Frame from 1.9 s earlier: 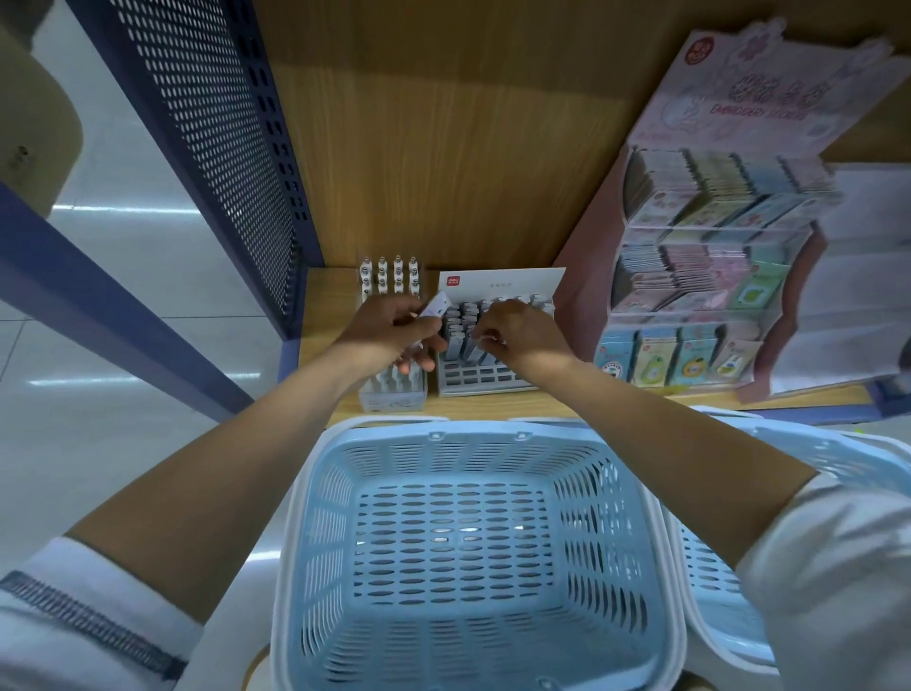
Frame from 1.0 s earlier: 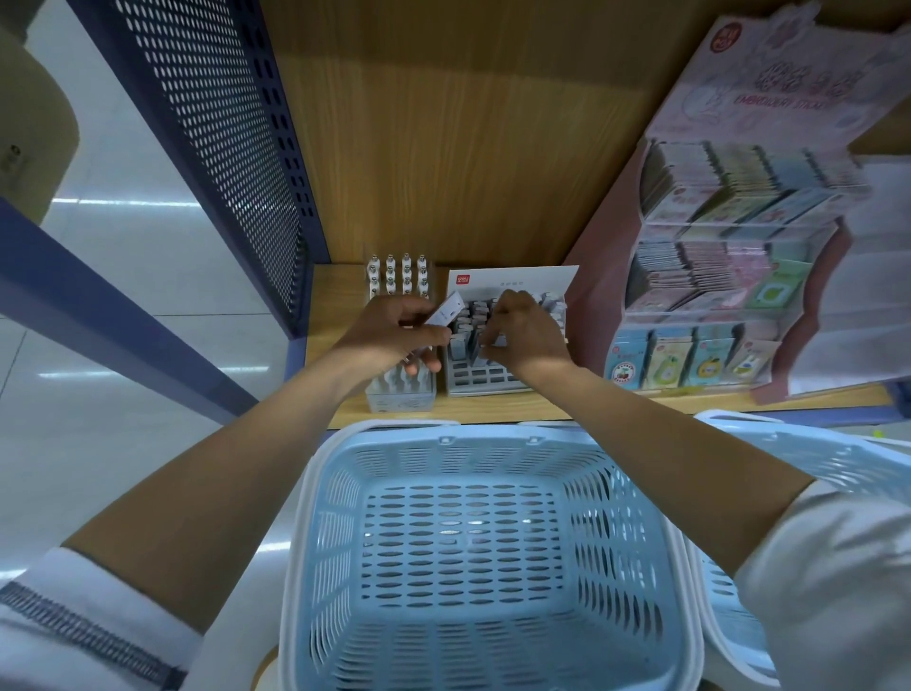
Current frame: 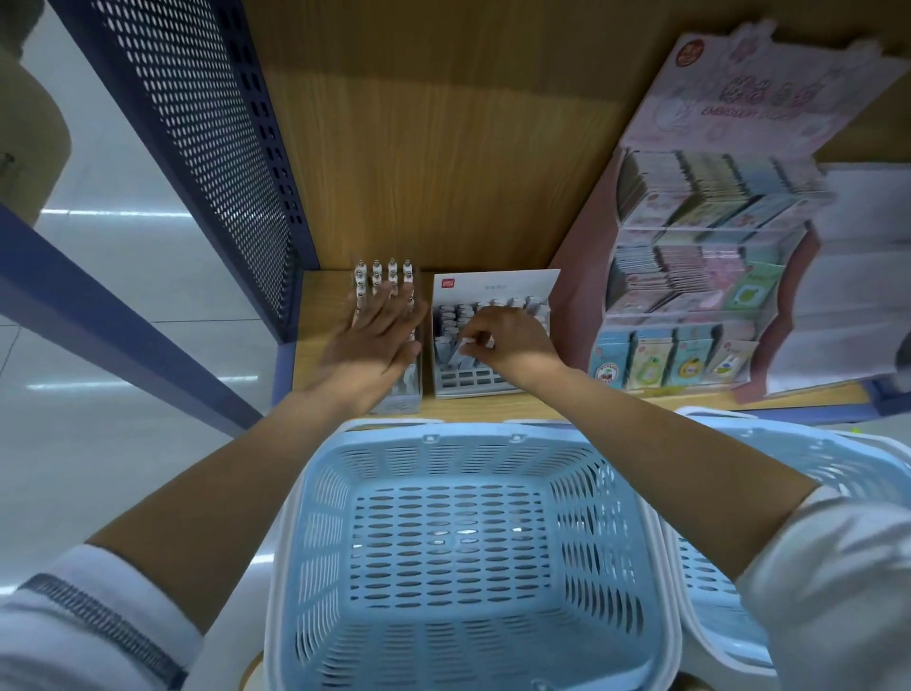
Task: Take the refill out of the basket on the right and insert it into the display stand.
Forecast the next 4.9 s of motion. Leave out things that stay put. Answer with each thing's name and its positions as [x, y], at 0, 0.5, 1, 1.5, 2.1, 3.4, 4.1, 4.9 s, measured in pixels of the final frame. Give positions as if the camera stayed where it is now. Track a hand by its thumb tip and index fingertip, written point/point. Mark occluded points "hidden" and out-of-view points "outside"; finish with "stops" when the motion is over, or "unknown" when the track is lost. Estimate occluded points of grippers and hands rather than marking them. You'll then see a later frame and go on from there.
white refill case: hidden hidden hidden hidden hidden hidden [663, 522] [708, 521]
left hand: [419, 342]/[422, 297] [415, 340]/[423, 297] [415, 339]/[423, 298] [416, 338]/[424, 297] [415, 339]/[422, 300] [726, 451]/[749, 406] [744, 440]/[748, 408] [759, 449]/[789, 418]
right hand: [461, 343]/[461, 339] [458, 347]/[455, 340] [450, 352]/[452, 345] [462, 352]/[450, 340] [453, 352]/[454, 346] [719, 503]/[722, 508] [670, 540]/[666, 522] [713, 541]/[736, 542]

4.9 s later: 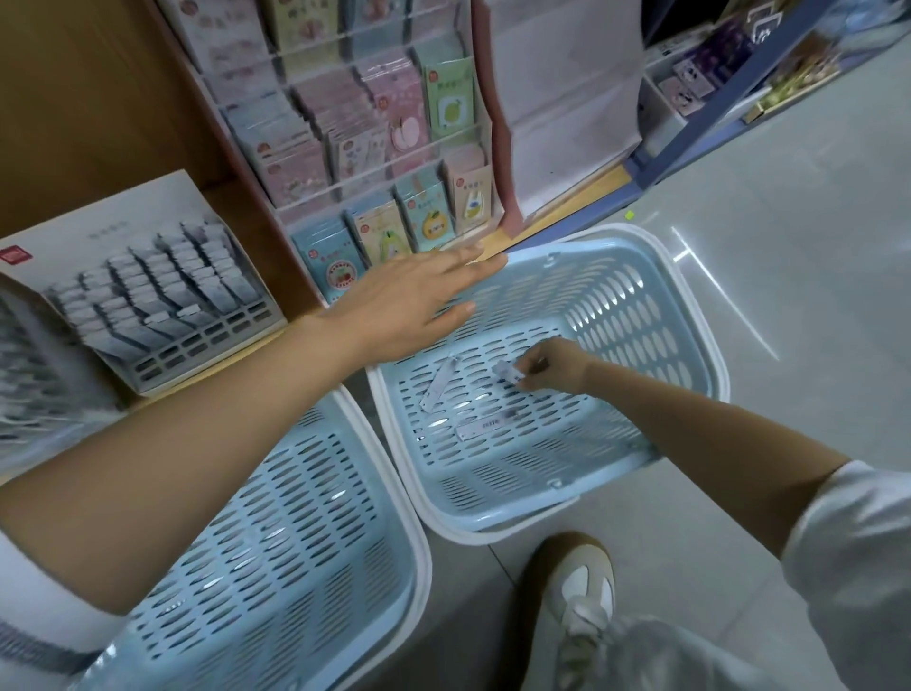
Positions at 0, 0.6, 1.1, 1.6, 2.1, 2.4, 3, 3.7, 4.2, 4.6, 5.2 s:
white refill case: [508, 373] [445, 387] [459, 411] [481, 440] [490, 434] [515, 316] [138, 238] [120, 189] [242, 290] [241, 294] [236, 296]
white refill case: [438, 385] [438, 385] [442, 410] [465, 438] [474, 438] [500, 338] [11, 320] outside outside outside outside
white refill case: [487, 423] [487, 423] [487, 423] [487, 452] [493, 442] [518, 337] [82, 325] outside outside outside outside
left hand: [477, 301]/[503, 250] [472, 298]/[501, 246] [472, 297]/[499, 246] [472, 297]/[502, 247] [472, 296]/[502, 246] [449, 232]/[462, 211] [166, 256]/[200, 254] [39, 279]/[79, 288] [55, 288]/[77, 288] [72, 291]/[87, 291] [116, 319]/[120, 316]
right hand: [519, 389]/[533, 382] [458, 402]/[440, 378] [477, 421]/[469, 400] [500, 453]/[485, 429] [506, 453]/[496, 436] [529, 343]/[512, 330] [164, 273]/[171, 257] [136, 192]/[105, 162] [257, 288]/[245, 279] [258, 292]/[248, 282] [248, 287]/[245, 279]

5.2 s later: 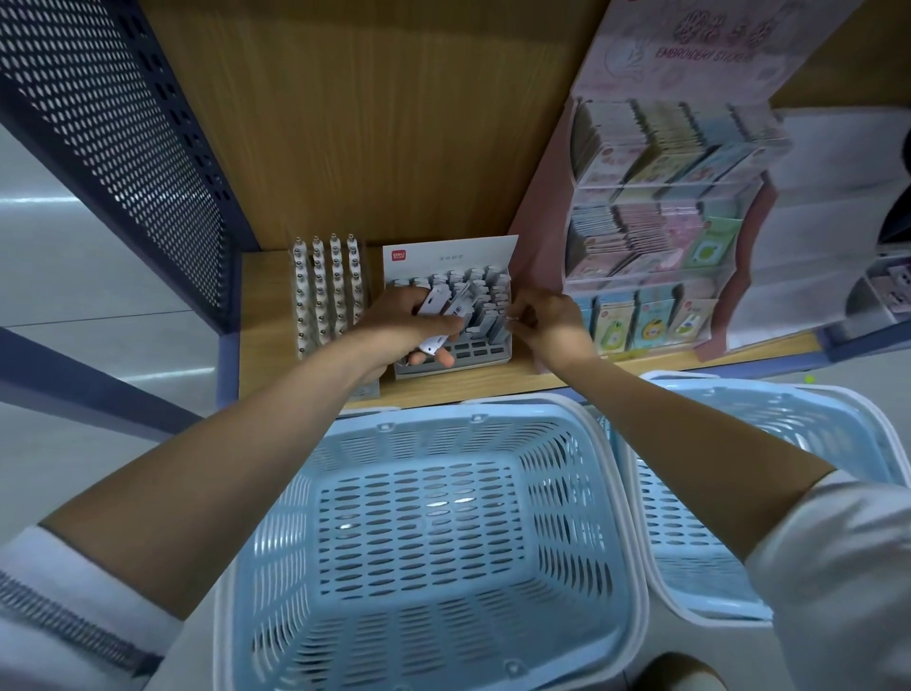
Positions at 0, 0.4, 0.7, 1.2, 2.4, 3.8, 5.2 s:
white refill case: [447, 325] [445, 323] [468, 324] [488, 320] [502, 321] [489, 327] [485, 333]
white refill case: [433, 303] [431, 303] [451, 308] [438, 287] [461, 279] [446, 301] [453, 318]
left hand: [462, 322]/[456, 319] [462, 321]/[456, 316] [486, 331]/[479, 320] [468, 302]/[464, 306] [481, 301]/[487, 305] [443, 308]/[447, 309] [446, 332]/[448, 315]
right hand: [510, 326]/[511, 320] [508, 322]/[509, 315] [490, 308]/[489, 296] [491, 327]/[486, 311] [487, 308]/[486, 283] [494, 328]/[495, 318] [488, 328]/[489, 323]

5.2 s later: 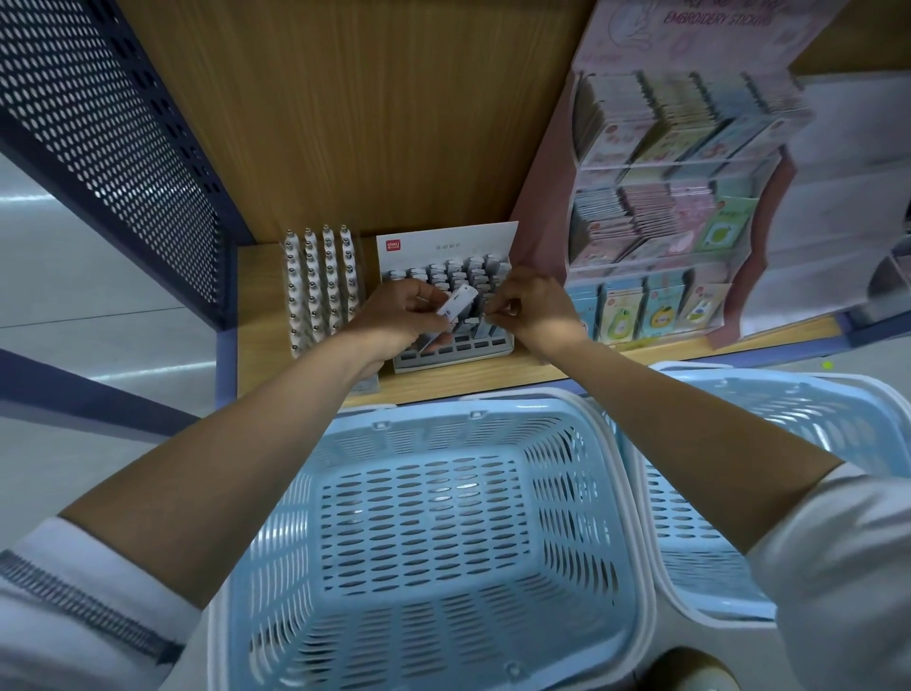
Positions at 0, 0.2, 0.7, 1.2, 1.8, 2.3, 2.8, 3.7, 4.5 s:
white refill case: [451, 311] [457, 308] [480, 300] [471, 324] [468, 323] [466, 320] [466, 325] [443, 321] [467, 329]
left hand: [444, 326]/[446, 308] [452, 324]/[454, 304] [465, 312]/[473, 306] [424, 332]/[449, 294] [420, 337]/[439, 304] [423, 339]/[435, 303] [426, 340]/[433, 303] [421, 334]/[432, 302] [438, 337]/[442, 300]
right hand: [490, 320]/[490, 314] [488, 276]/[482, 268] [501, 296]/[500, 285] [483, 324]/[488, 318] [479, 317]/[485, 312] [470, 302]/[477, 301] [479, 328]/[474, 318] [450, 321]/[450, 316] [477, 335]/[469, 308]

